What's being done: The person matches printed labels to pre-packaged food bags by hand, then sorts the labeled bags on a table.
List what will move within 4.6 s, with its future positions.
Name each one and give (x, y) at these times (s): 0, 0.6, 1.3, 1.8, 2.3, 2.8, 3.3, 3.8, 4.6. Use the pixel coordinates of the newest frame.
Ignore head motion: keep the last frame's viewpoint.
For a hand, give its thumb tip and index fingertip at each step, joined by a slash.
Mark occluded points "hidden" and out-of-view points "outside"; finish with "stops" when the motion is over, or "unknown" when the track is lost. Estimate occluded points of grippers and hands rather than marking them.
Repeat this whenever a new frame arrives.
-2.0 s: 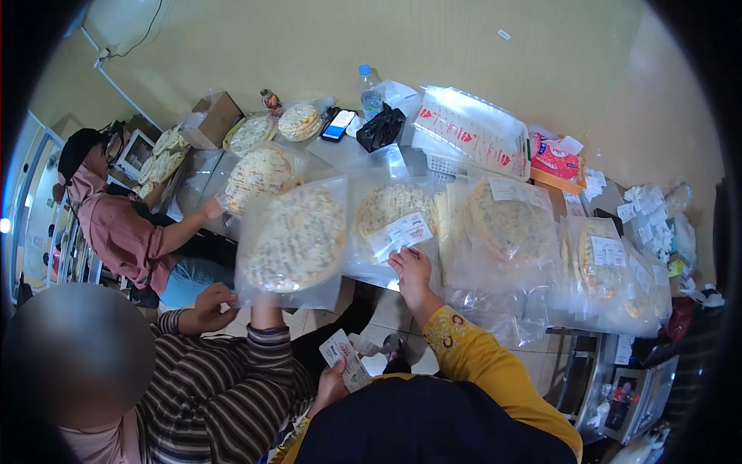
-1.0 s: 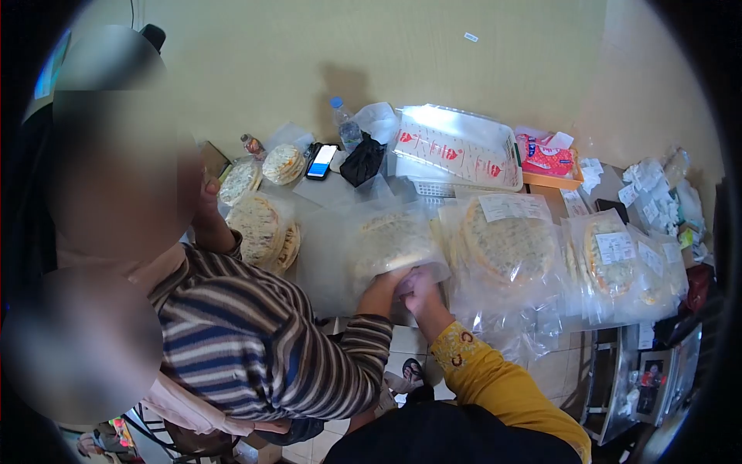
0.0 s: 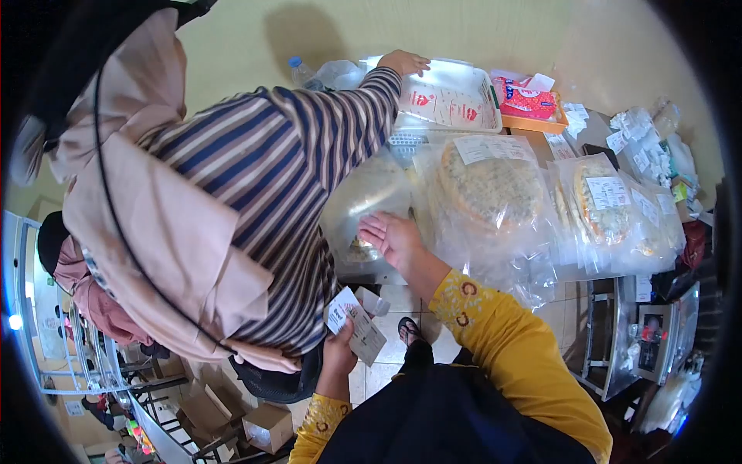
stack of printed labels: (354, 325) (377, 335) hidden hidden (482, 300) (433, 252) (336, 326) (371, 330) (369, 298)
strip of small date stickers: (372, 302) hidden hidden hidden hidden (491, 241) (390, 313) (410, 329) (407, 276)
pizza in clear plastic bag: (371, 232) (412, 278) (706, 240) (668, 212) stops
printed pizza label: hidden hidden (697, 218) (666, 197) (662, 196) hidden hidden hidden hidden
left hand: (348, 319)/(355, 305) (378, 337)/(384, 334) (495, 277)/(487, 276) (528, 263)/(520, 264) (489, 298)/(491, 291) (429, 238)/(438, 202) (325, 318)/(353, 282) (360, 311)/(394, 301) (359, 294)/(388, 267)
right hand: (379, 211)/(370, 215) (455, 232)/(430, 234) unknown

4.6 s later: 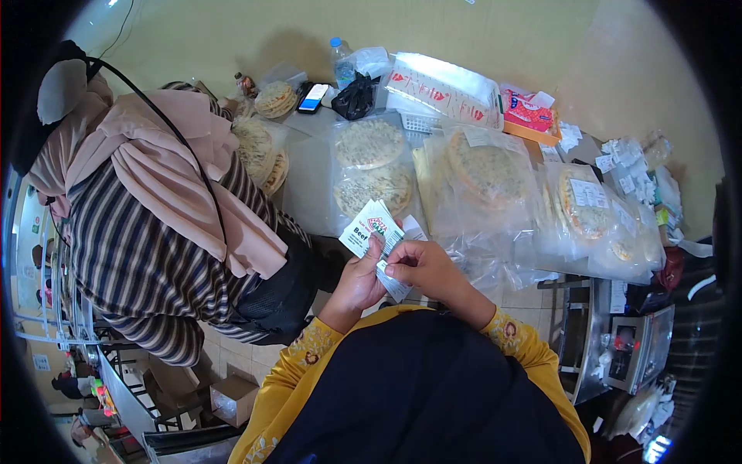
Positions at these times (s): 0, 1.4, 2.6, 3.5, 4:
stack of printed labels: (377, 247) (352, 267) (328, 269) (331, 272) (362, 277)
strip of small date stickers: (413, 230) hidden (351, 263) (367, 271) (394, 277)
pizza in clear plastic bag: (369, 143) (369, 143) (366, 141) (374, 140) (612, 195)
printed pizza label: hidden (366, 262) (372, 150) (370, 133) hidden
left hand: (371, 239)/(396, 223) (351, 263)/(364, 253) (322, 263)/(336, 256) (324, 263)/(342, 255) (363, 249)/(377, 242)
right hand: (390, 271)/(392, 268) (372, 256)/(373, 253) (380, 152)/(380, 151) (373, 114)/(370, 114) (650, 171)/(644, 159)

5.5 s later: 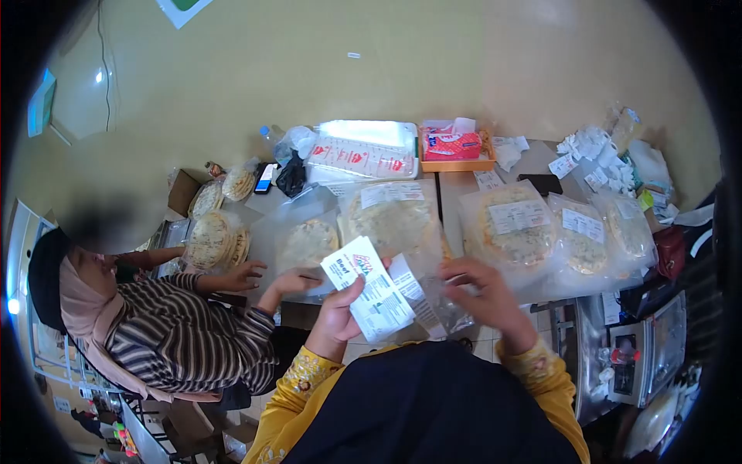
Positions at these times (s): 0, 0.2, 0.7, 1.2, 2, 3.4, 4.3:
stack of printed labels: (366, 288) (334, 322) (281, 335) (298, 325) (303, 309) (279, 335) (273, 341)
strip of small date stickers: (415, 296) (364, 315) (307, 339) (320, 324) (328, 291) (294, 324) (289, 333)
printed pizza label: hidden hidden hidden hidden hidden (323, 289) (306, 250)
left hand: (360, 282)/(382, 265) (327, 311)/(349, 295) (271, 324)/(298, 316) (287, 311)/(311, 302) (286, 304)/(322, 292) (277, 332)/(287, 325) (268, 337)/(281, 333)
right hand: (454, 290)/(451, 277) (370, 319)/(370, 308) (311, 333)/(309, 328) (329, 327)/(320, 321) (310, 328)/(314, 325) (324, 295)/(328, 296) (298, 273)/(301, 269)

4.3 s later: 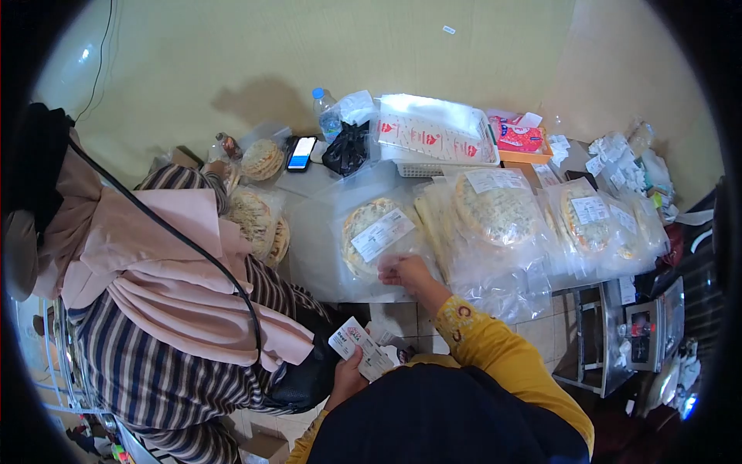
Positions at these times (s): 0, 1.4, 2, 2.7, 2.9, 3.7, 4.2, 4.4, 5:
stack of printed labels: (362, 349) (439, 352) (541, 325) (465, 334) (433, 340) (444, 327) (444, 299) (437, 306) (427, 325)
strip of small date stickers: (383, 336) (464, 337) (567, 317) (505, 326) (479, 334) (490, 324) (470, 273) (466, 283) hidden
pizza in clear plastic bag: (378, 238) (648, 224) (630, 230) stops
printed pizza label: (383, 234) (645, 206) (630, 211) (630, 211) hidden hidden hidden hidden hidden
left hand: (357, 346)/(367, 338) (432, 356)/(436, 351) (545, 321)/(537, 303) (463, 325)/(472, 305) (427, 331)/(443, 310) (435, 309)/(451, 298) (438, 293)/(455, 277) (417, 305)/(452, 287) (416, 316)/(441, 305)
right hand: (384, 262)/(382, 257) (665, 216)/(659, 208) (654, 242)/(651, 239) (510, 321)/(508, 312) (476, 325)/(474, 318) (489, 316)/(485, 311) (467, 309)/(464, 308) (450, 323)/(447, 321) (439, 328)/(446, 311)

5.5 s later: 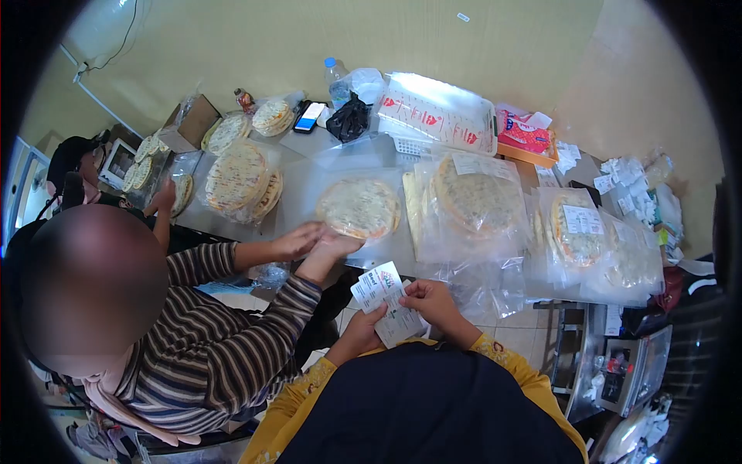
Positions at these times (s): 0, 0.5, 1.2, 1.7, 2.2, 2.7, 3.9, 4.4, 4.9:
stack of printed labels: (383, 304) (350, 320) (334, 311) (330, 304) (326, 311) (326, 311) hidden hidden hidden
pizza in clear plastic bag: (357, 208) (357, 208) (357, 208) (364, 196) (361, 195) (372, 202) (666, 250) (657, 256) (654, 259)
printed pizza label: (391, 299) (378, 291) (375, 239) (368, 202) (365, 194) (359, 192) (658, 235) (654, 242) (653, 242)
left hand: (385, 304)/(395, 295) (349, 317)/(355, 309) (337, 314)/(343, 313) (328, 308)/(334, 308) (327, 310)/(333, 312) (329, 309)/(335, 305) (504, 271)/(495, 271) (525, 269)/(511, 270) (548, 271)/(534, 269)
right hand: (401, 302)/(403, 296) (389, 289)/(392, 288) (380, 248)/(385, 249) (376, 216)/(372, 207) (361, 215)/(361, 207) (369, 204)/(361, 194) (678, 256)/(675, 249) (672, 266)/(670, 261) (638, 297)/(639, 293)

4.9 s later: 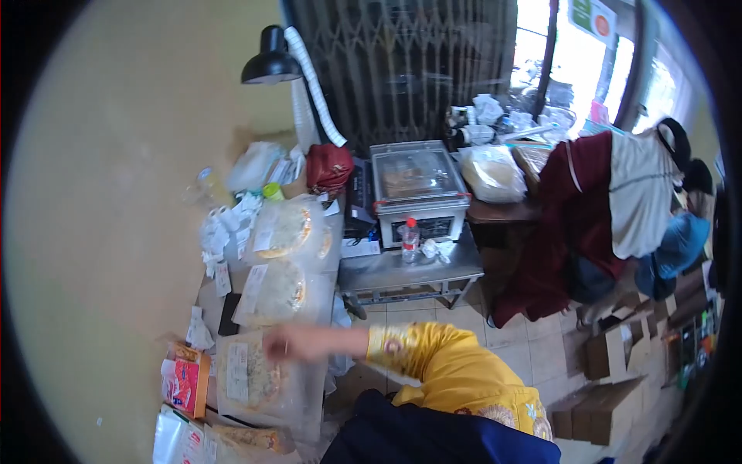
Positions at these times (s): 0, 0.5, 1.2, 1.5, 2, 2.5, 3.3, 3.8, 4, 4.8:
left hand: (271, 454)/(279, 446) outside outside outside outside outside outside outside stops
right hand: (277, 357)/(274, 353) outside outside outside outside outside outside outside outside outside

